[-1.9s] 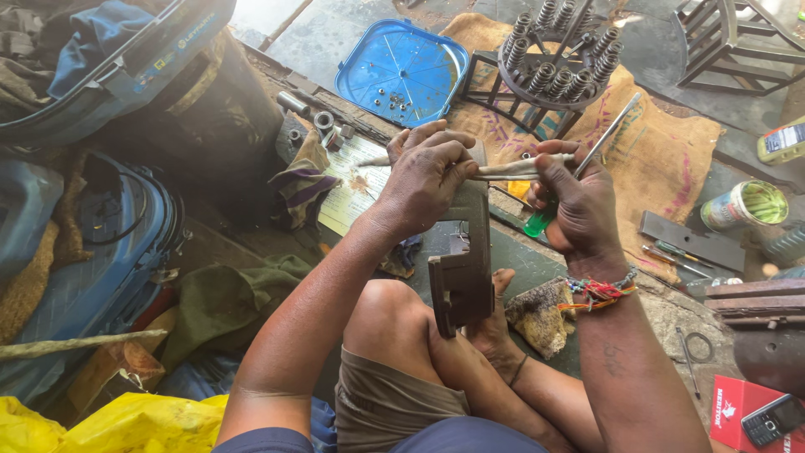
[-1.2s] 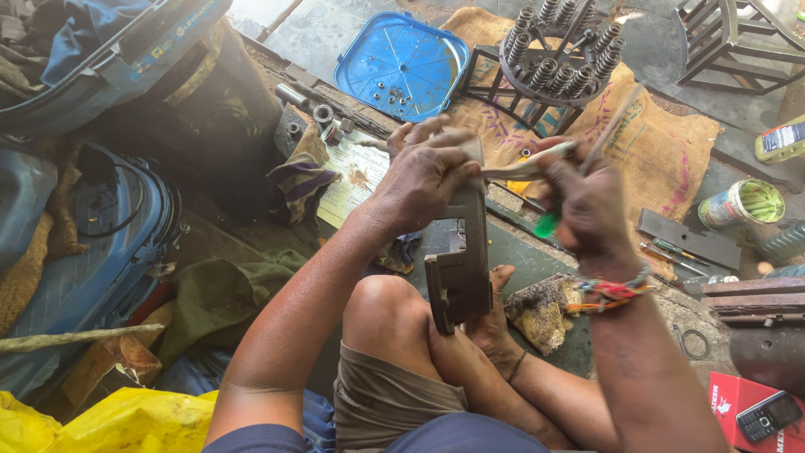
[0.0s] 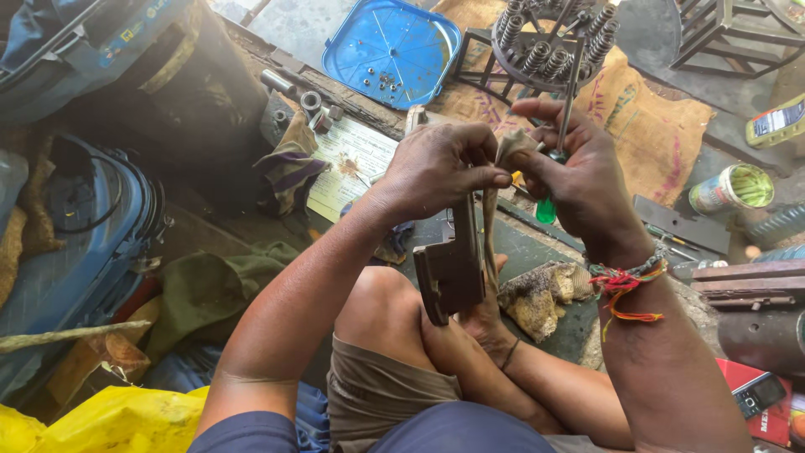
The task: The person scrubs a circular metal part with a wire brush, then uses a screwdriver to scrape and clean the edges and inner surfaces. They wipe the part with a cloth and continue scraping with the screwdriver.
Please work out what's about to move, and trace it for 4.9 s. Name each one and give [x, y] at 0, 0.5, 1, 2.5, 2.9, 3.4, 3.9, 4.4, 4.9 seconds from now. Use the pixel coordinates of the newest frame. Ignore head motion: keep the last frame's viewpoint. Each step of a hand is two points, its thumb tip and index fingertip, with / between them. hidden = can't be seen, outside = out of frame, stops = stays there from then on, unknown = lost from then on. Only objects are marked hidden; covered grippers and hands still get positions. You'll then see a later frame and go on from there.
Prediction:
green-handled screwdriver: [562, 136] [563, 129] [526, 147] [534, 185] [540, 181] [534, 184] [537, 232] [541, 215] [546, 143]
small dirty beige cloth: [503, 164] [493, 151] [486, 150] [467, 155] [463, 153] [463, 158] [474, 173] [475, 144] [491, 143]
left hand: [508, 182]/[494, 163] [472, 148]/[474, 135] [481, 132]/[465, 146] [439, 132]/[445, 107] [436, 128]/[435, 105] [430, 131]/[429, 102] [445, 136]/[443, 133] [441, 125]/[449, 134] [486, 147]/[478, 151]
right hand: [510, 154]/[515, 110] [531, 130]/[531, 120] [478, 159]/[500, 132] [511, 176]/[509, 171] [512, 178]/[501, 172] [498, 190]/[491, 190] [505, 230]/[504, 233] [523, 212]/[525, 199] [493, 140]/[496, 136]

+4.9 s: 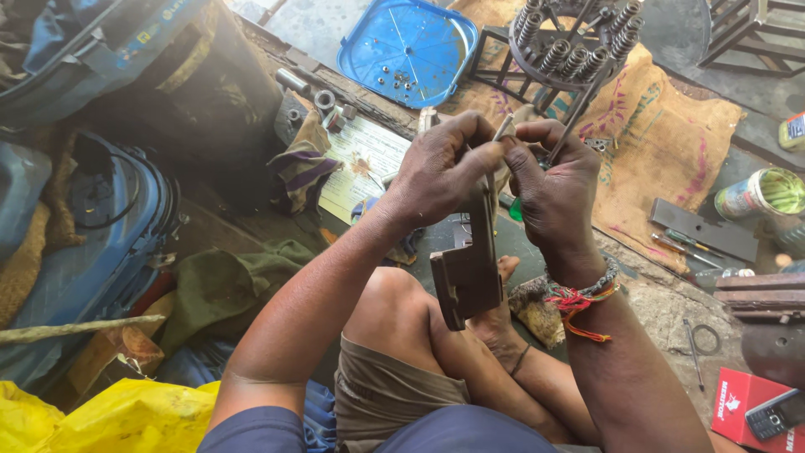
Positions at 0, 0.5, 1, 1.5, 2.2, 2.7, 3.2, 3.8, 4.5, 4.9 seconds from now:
circular dark metal housing: [475, 234] [476, 233] [477, 208] [505, 154] [493, 170] [487, 165] [489, 170] [494, 170] stops
green-handled screwdriver: [558, 145] [560, 148] [513, 182] [546, 177] [558, 109] [526, 122] [524, 119] [534, 117] [526, 115] [525, 117]
small dirty beige cloth: [501, 145] [504, 154] [503, 183] [504, 161] [505, 122] [490, 120] stops
left hand: [495, 149]/[487, 153] [497, 144]/[489, 141] [460, 148]/[461, 129] [489, 172]/[484, 113] [493, 137]/[482, 101] [486, 140]/[480, 101] stops
right hand: [503, 142]/[507, 137] [520, 150]/[511, 154] [505, 170]/[497, 182] [534, 159]/[526, 166] [518, 112]/[524, 108] [497, 124]/[496, 112] [497, 117]/[497, 108] [502, 115]/[508, 107] [497, 117]/[498, 108] [502, 121]/[505, 112]

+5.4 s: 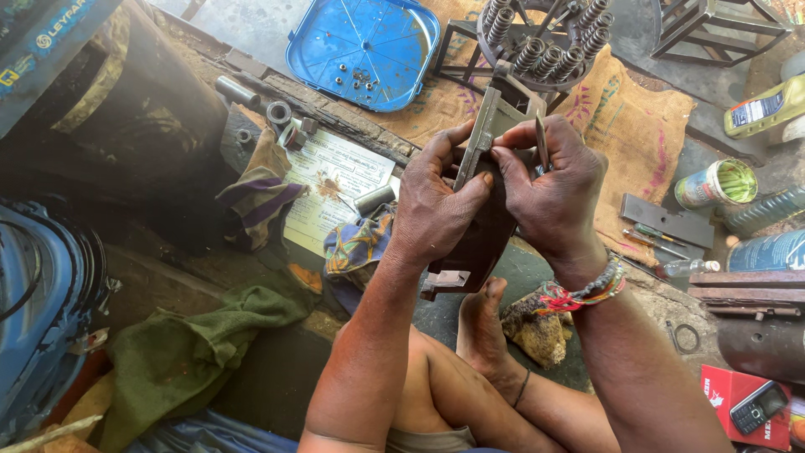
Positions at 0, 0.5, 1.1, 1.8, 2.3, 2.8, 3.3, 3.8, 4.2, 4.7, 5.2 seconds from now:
circular dark metal housing: [491, 211] [492, 214] [494, 214] [501, 208] [504, 200] [492, 200] [497, 207] [483, 201] stops
green-handled screwdriver: [543, 154] [536, 154] [540, 157] [538, 146] [596, 173] [552, 170] [549, 170] [564, 163] [549, 165] [550, 173] [542, 173]
small dirty beige cloth: [493, 151] [495, 156] [495, 157] [503, 153] [531, 161] [515, 151] [524, 165] [510, 156] stops
left hand: [485, 177]/[476, 122] [486, 178]/[476, 122] [488, 177]/[477, 120] [493, 161]/[468, 127] [496, 149]/[472, 135] [478, 143]/[454, 136] [493, 157]/[473, 139] [470, 148]/[457, 135] stops
right hand: [497, 147]/[510, 140] [499, 154]/[501, 141] [500, 158]/[504, 144] [521, 155]/[504, 133] [588, 194]/[581, 160] [566, 201]/[546, 162] [561, 195]/[532, 165] [579, 194]/[556, 155] [566, 193]/[541, 159] [560, 193]/[538, 163] [557, 198]/[539, 162]

